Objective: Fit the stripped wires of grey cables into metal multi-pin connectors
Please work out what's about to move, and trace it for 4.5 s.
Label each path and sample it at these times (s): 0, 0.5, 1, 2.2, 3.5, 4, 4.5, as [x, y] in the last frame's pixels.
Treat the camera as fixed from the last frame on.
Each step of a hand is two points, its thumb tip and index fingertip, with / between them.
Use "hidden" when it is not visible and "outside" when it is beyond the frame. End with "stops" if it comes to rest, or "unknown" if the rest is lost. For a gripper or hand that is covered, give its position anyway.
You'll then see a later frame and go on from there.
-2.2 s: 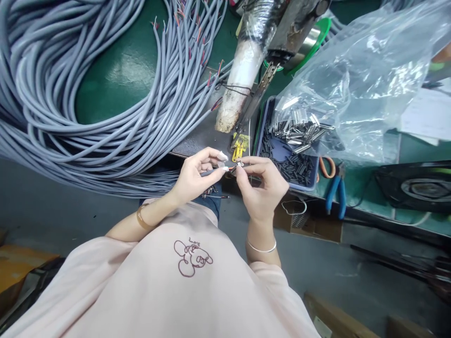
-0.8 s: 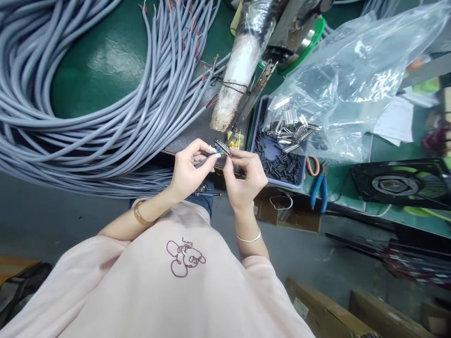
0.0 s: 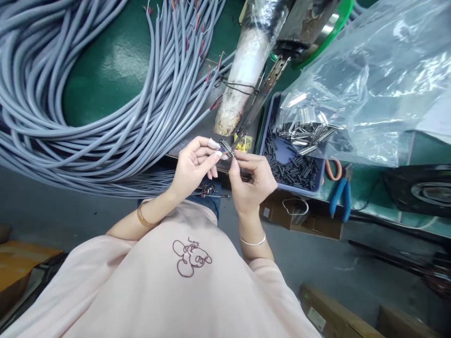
metal multi-pin connector: [227, 149] [225, 155] [227, 167] [230, 145] [228, 179] hidden hidden
grey cable with stripped wires: [209, 157] [208, 163] [208, 169] [212, 159] [208, 184] hidden hidden
left hand: [227, 153]/[215, 151] [220, 162]/[218, 163] [222, 168]/[218, 169] [222, 153]/[226, 156] [217, 187]/[219, 179] [196, 149]/[195, 140] [224, 212]/[220, 202]

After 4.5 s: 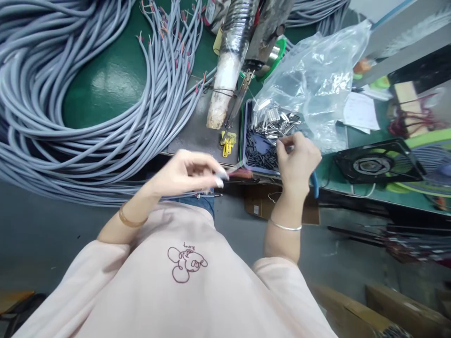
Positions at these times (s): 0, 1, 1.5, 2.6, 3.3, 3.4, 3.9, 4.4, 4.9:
metal multi-pin connector: hidden [281, 147] [234, 167] [277, 159] [263, 161] [258, 162] [240, 160] [232, 155] [228, 149]
grey cable with stripped wires: [220, 175] [210, 170] [216, 169] [202, 185] [215, 172] [211, 171] [210, 164] [209, 157] [208, 152]
left hand: [227, 184]/[222, 179] [223, 172]/[214, 171] [241, 176]/[232, 168] [209, 184]/[210, 187] [231, 174]/[221, 175] [226, 170]/[215, 169] [224, 164]/[214, 162] [224, 157]/[213, 158] [222, 150]/[209, 153]
right hand: [276, 141]/[280, 147] [286, 145]/[294, 152] [236, 166]/[240, 172] [287, 166]/[286, 168] [269, 167]/[269, 172] [260, 168]/[262, 172] [242, 168]/[242, 170] [235, 166]/[234, 170] [229, 160]/[230, 164]

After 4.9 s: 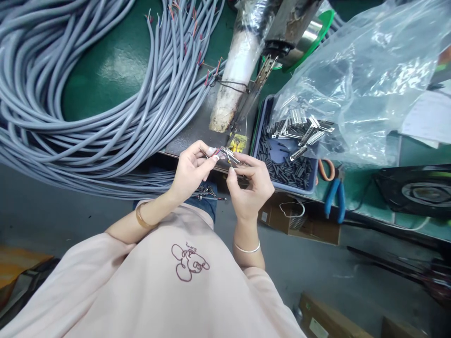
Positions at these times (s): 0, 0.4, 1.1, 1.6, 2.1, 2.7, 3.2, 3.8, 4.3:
metal multi-pin connector: [231, 156] [230, 153] [230, 152] [229, 151] [227, 152] [228, 155] [224, 151] [228, 146] [228, 152]
right hand: [230, 169]/[230, 174] [230, 165]/[231, 171] [230, 165]/[230, 172] [229, 162]/[229, 169] [227, 163]/[228, 169] [232, 161]/[232, 168] [227, 162]/[228, 169] [229, 157]/[229, 162] [232, 159]/[233, 167]

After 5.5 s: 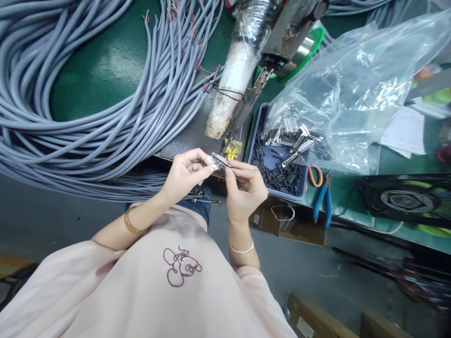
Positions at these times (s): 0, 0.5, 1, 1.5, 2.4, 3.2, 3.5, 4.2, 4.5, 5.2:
metal multi-pin connector: [221, 161] [220, 156] [223, 152] [221, 159] [218, 168] [218, 161] [221, 158] [222, 154] [222, 154] [215, 170]
grey cable with stripped wires: [202, 166] [201, 161] [201, 161] [202, 164] [198, 171] [199, 168] [202, 165] [203, 160] [203, 161] [198, 175]
left hand: [221, 170]/[208, 169] [221, 163]/[208, 163] [220, 160]/[211, 160] [218, 164]/[209, 163] [212, 173]/[204, 171] [220, 171]/[205, 170] [220, 167]/[206, 165] [218, 162]/[207, 160] [221, 164]/[208, 161] [199, 179]/[197, 177]
right hand: [226, 168]/[226, 174] [222, 165]/[222, 171] [223, 162]/[223, 166] [225, 165]/[225, 173] [221, 177]/[221, 181] [225, 173]/[224, 179] [225, 171]/[226, 178] [226, 167]/[227, 173] [226, 166]/[228, 172] [219, 183]/[222, 189]

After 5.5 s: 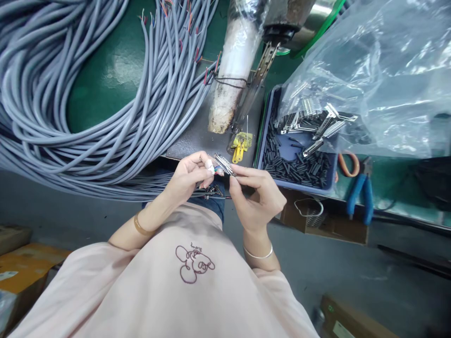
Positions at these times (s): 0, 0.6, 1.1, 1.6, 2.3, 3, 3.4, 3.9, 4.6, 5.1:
metal multi-pin connector: [224, 164] [228, 151] [229, 148] [227, 150] [225, 145] [226, 155] [226, 165] [225, 168] [222, 170] [224, 156]
grey cable with stripped wires: [205, 171] [209, 158] [209, 154] [207, 156] [207, 154] [208, 165] [206, 171] [207, 174] [204, 178] [205, 164]
left hand: [221, 173]/[207, 171] [227, 160]/[213, 160] [230, 155]/[213, 157] [228, 160]/[212, 159] [226, 154]/[214, 155] [218, 171]/[214, 156] [212, 179]/[217, 170] [211, 179]/[209, 175] [215, 181]/[203, 177] [230, 166]/[212, 166]
right hand: [230, 176]/[231, 183] [234, 165]/[234, 171] [233, 161]/[235, 167] [233, 164]/[234, 170] [232, 157]/[232, 163] [234, 160]/[236, 168] [244, 171]/[239, 171] [218, 188]/[214, 192] [227, 184]/[226, 191] [230, 171]/[230, 179]

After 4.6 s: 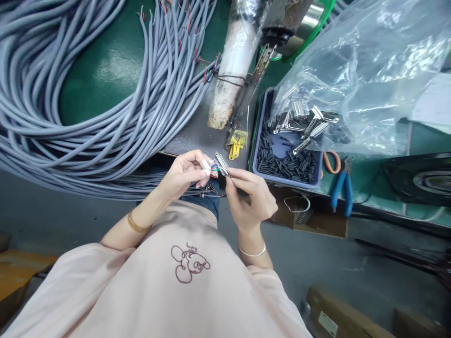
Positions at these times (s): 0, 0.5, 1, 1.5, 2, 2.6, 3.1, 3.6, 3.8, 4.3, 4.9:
metal multi-pin connector: [221, 164] [223, 151] [223, 142] [225, 140] [224, 142] [224, 141] [217, 186] [207, 227] [221, 222] [236, 184] [227, 167]
grey cable with stripped wires: [204, 172] [205, 159] [205, 151] [207, 149] [206, 152] [206, 150] [197, 187] [182, 233] [195, 224] [217, 191] [210, 171]
left hand: [216, 174]/[203, 171] [229, 161]/[212, 161] [227, 150]/[211, 151] [225, 148]/[214, 149] [225, 153]/[213, 153] [225, 151]/[213, 150] [218, 191]/[201, 184] [194, 247]/[190, 230] [211, 242]/[205, 226] [234, 201]/[226, 196] [226, 178]/[212, 175]
right hand: [226, 178]/[226, 184] [228, 166]/[229, 174] [230, 158]/[231, 165] [228, 154]/[231, 161] [228, 155]/[230, 162] [228, 153]/[230, 162] [239, 203]/[240, 210] [206, 213]/[217, 210] [225, 212]/[233, 209] [232, 193]/[229, 194] [244, 183]/[251, 170]

